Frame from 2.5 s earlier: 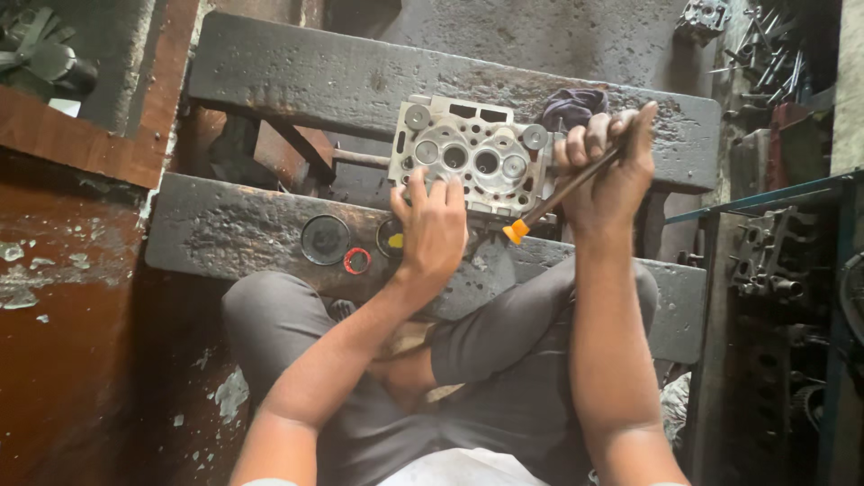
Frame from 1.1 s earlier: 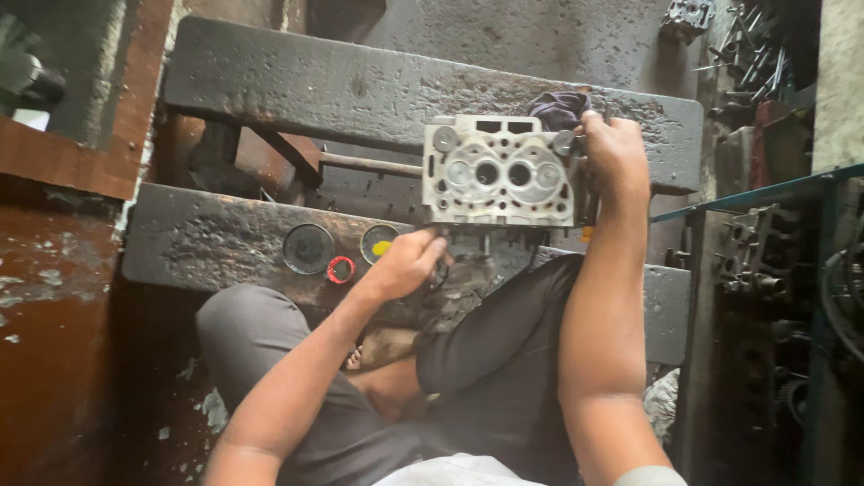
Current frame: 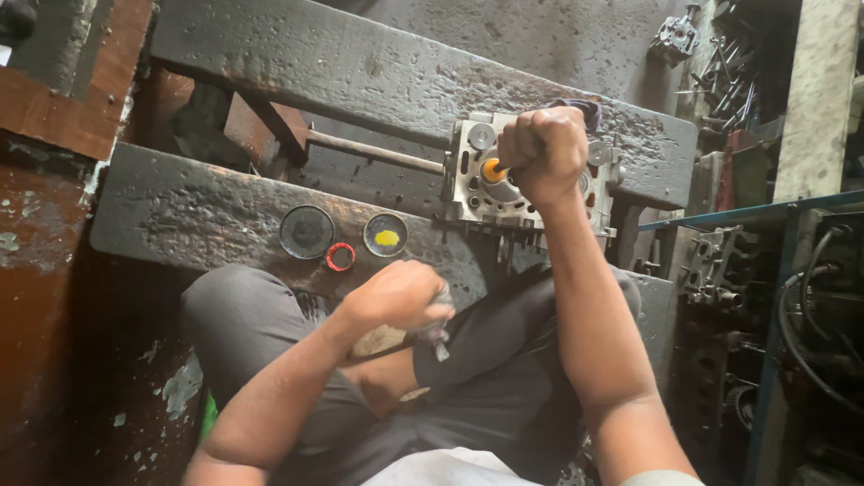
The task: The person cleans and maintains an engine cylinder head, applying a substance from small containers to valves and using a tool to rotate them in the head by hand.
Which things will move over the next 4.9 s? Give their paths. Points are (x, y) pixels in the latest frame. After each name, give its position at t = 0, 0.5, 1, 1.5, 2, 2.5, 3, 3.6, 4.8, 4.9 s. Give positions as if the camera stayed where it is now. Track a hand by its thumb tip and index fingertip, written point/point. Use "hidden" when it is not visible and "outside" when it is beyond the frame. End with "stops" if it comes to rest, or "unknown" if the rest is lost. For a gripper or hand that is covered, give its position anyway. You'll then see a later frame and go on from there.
lapping stick with orange suction cup: (516, 157) (499, 157) (513, 161) (540, 188) (555, 226) (548, 217) (540, 201) (595, 217) (641, 189) (700, 183)
steel engine valve: hidden hidden hidden hidden hidden hidden hidden (489, 273) (498, 258) (529, 215)
dirty gray rag: (435, 321) (476, 255) (471, 248) (457, 270) (447, 303) (445, 295) (447, 291) (414, 293) (467, 306) (466, 322)
left hand: (447, 313)/(429, 303) (466, 223)/(482, 233) (461, 220)/(467, 229) (467, 278)/(448, 260) (428, 305)/(434, 295) (446, 308)/(428, 295) (437, 297)/(437, 284) (411, 262)/(421, 275) (479, 315)/(472, 310) (478, 330)/(471, 326)
right hand: (543, 114)/(551, 152) (541, 112)/(545, 155) (542, 120)/(556, 156) (535, 131)/(526, 126) (529, 143)/(523, 132) (530, 148)/(544, 135) (493, 180)/(504, 161) (542, 192)/(530, 208) (571, 170)/(559, 184) (627, 166)/(613, 181)

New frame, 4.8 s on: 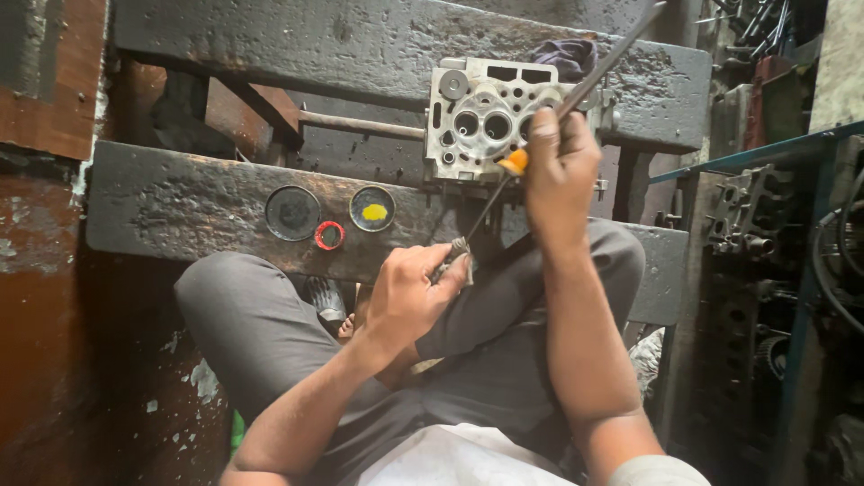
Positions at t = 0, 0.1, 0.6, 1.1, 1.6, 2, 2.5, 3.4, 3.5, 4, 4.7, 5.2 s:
lapping stick with orange suction cup: (585, 89) (660, 83) (578, 107) (483, 152) (421, 218) (398, 210) stops
steel engine valve: (485, 212) (514, 165) (493, 180) (379, 214) (312, 190) (335, 195) (332, 205) (315, 211) (305, 195) (293, 181) (304, 182) (300, 182)
dirty gray rag: (454, 262) (456, 280) (424, 298) (416, 278) (416, 278) (416, 278) (386, 249) (372, 282) (379, 299) stops
left hand: (463, 269)/(458, 265) (466, 285)/(460, 283) (440, 271)/(432, 262) (389, 234)/(382, 206) (317, 188)/(316, 181) (347, 194)/(338, 182) (317, 204)/(323, 186) (313, 211)/(309, 198) (290, 196)/(290, 187) (295, 180)/(292, 173) (307, 180)/(303, 172) (304, 179)/(299, 172)
right hand: (548, 107)/(537, 124) (608, 97)/(596, 117) (572, 106)/(548, 125) (462, 151)/(457, 171) (448, 252)/(462, 247) (433, 266)/(423, 244) (411, 224)/(399, 215) (391, 267)/(365, 243) (403, 292)/(382, 265) (410, 271)/(412, 267) (402, 250)/(377, 219) (405, 250)/(383, 225)

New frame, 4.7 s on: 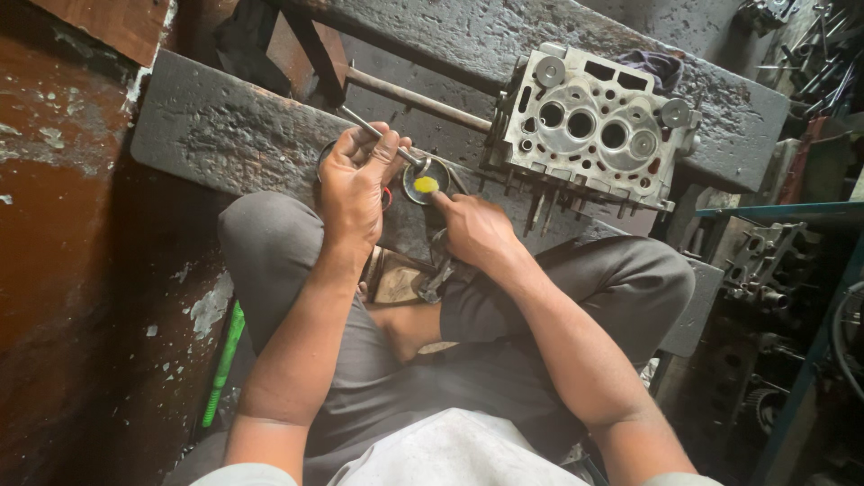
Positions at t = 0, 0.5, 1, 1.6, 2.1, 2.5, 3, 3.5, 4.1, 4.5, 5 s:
steel engine valve: (385, 139) (380, 139) (378, 135) (378, 133) (378, 128) (369, 50) (456, 168) (453, 204) (449, 211) (443, 210) (465, 208)
left hand: (390, 137)/(385, 129) (387, 136)/(381, 128) (383, 132)/(377, 125) (382, 131)/(376, 125) (381, 127)/(377, 124) (397, 67)/(374, 34) (476, 187)/(475, 151) (472, 209)/(475, 199) (468, 211)/(477, 203) (469, 216)/(470, 203) (480, 216)/(482, 203)
right hand: (453, 231)/(434, 194) (455, 232)/(437, 202) (454, 235)/(437, 201) (451, 235)/(428, 192) (454, 232)/(438, 192) (485, 216)/(465, 138) (483, 264)/(544, 170) (481, 259)/(543, 209) (493, 252)/(501, 259) (488, 246)/(471, 255) (504, 244)/(535, 201)

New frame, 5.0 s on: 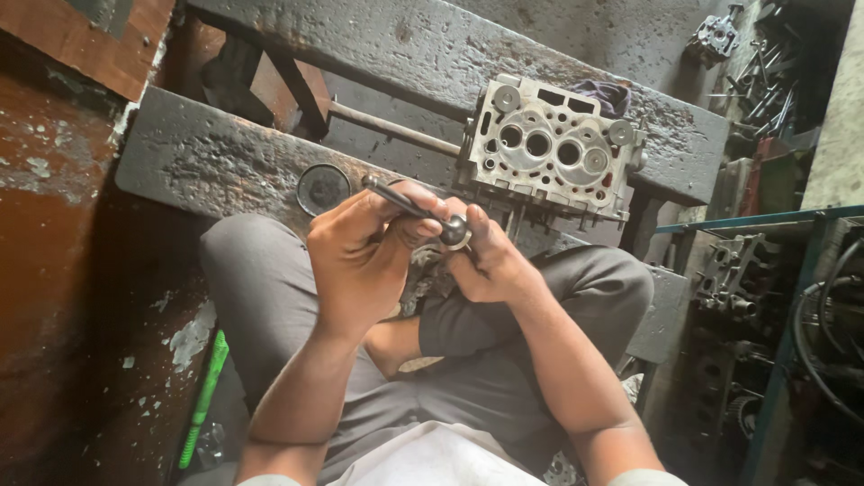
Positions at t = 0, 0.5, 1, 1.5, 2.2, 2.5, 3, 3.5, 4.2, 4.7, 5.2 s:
steel engine valve: (414, 208) (409, 205) (408, 198) (411, 194) (396, 193) (371, 177) (257, 124) (249, 129) (248, 141) (355, 162) (359, 166)
left hand: (429, 214)/(429, 203) (421, 208)/(424, 195) (423, 206)/(419, 191) (435, 202)/(419, 187) (426, 196)/(406, 197) (402, 179)/(381, 184) (283, 120)/(265, 125) (272, 126)/(263, 130) (276, 143)/(259, 143) (368, 176)/(365, 153) (374, 175)/(375, 155)
right hand: (463, 248)/(479, 202) (464, 251)/(434, 230) (462, 242)/(464, 203) (459, 239)/(473, 208) (454, 242)/(466, 196) (455, 252)/(406, 219) (396, 261)/(354, 215) (396, 258)/(356, 216) (406, 243)/(359, 182) (428, 253)/(425, 176) (437, 252)/(425, 176)

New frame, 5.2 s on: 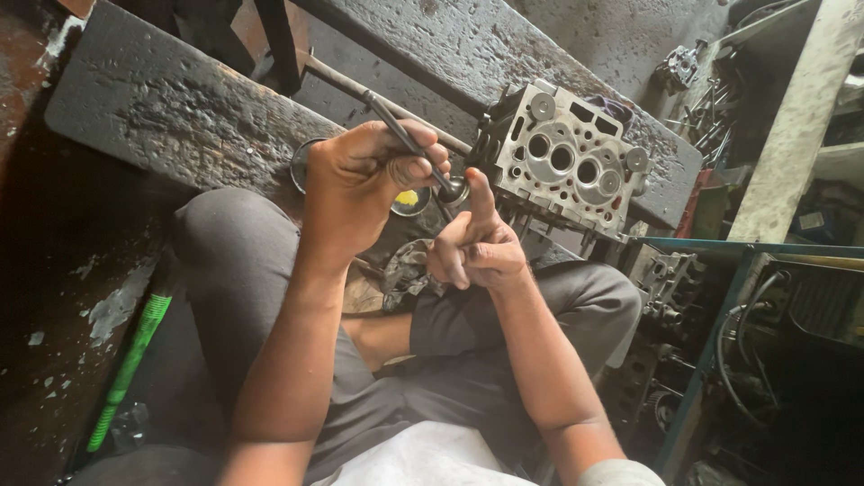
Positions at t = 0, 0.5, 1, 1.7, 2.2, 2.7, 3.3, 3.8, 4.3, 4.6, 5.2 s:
steel engine valve: (413, 146) (412, 145) (418, 142) (393, 111) (376, 106) stops
left hand: (431, 161)/(432, 137) (429, 155)/(437, 139) (433, 155)/(430, 138) (418, 128)/(403, 113) (399, 113)/(379, 108) (401, 114)/(380, 107) (401, 114)/(380, 106) (404, 114)/(384, 106) (404, 113)/(387, 105) (407, 115)/(390, 108) (401, 113)/(384, 101)
right hand: (467, 252)/(474, 170) (477, 249)/(475, 163) (480, 250)/(474, 164) (485, 248)/(468, 188) (431, 260)/(421, 240) (434, 260)/(436, 246) (426, 261)/(439, 254) (432, 261)/(440, 247) (437, 270)/(428, 247) (434, 269)/(423, 244) (436, 256)/(448, 253)

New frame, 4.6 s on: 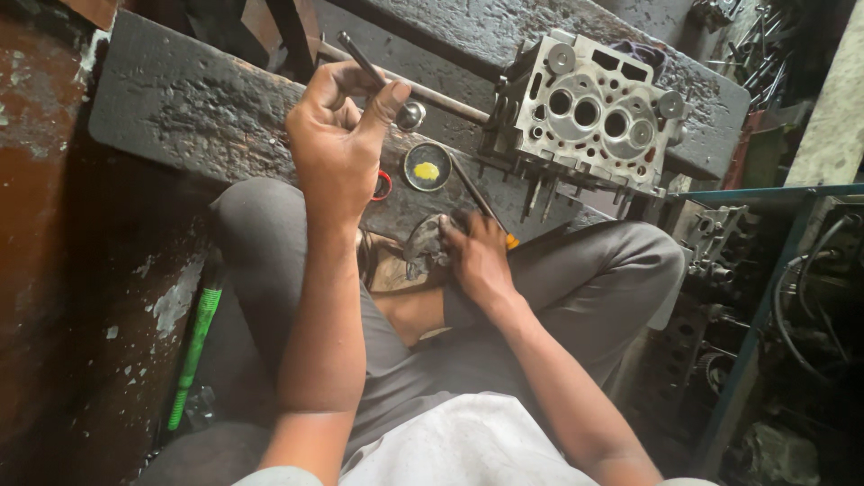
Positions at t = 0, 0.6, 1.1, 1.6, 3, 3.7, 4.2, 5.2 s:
steel engine valve: (377, 78) (371, 79) (375, 76) (375, 80) (405, 91) (449, 147) (440, 132) (385, 171)
left hand: (403, 86)/(385, 81) (396, 85)/(378, 76) (398, 84)/(378, 72) (399, 85)/(380, 79) (430, 106)/(417, 91) (434, 154)/(464, 138) (302, 59)/(281, 30) (230, 54)/(220, 33)
right hand: (455, 245)/(441, 221) (456, 232)/(468, 227) (477, 255)/(466, 224) (469, 241)/(481, 235) (480, 242)/(477, 234) (480, 156)/(481, 106) (445, 141)/(480, 115) (383, 180)/(386, 160)

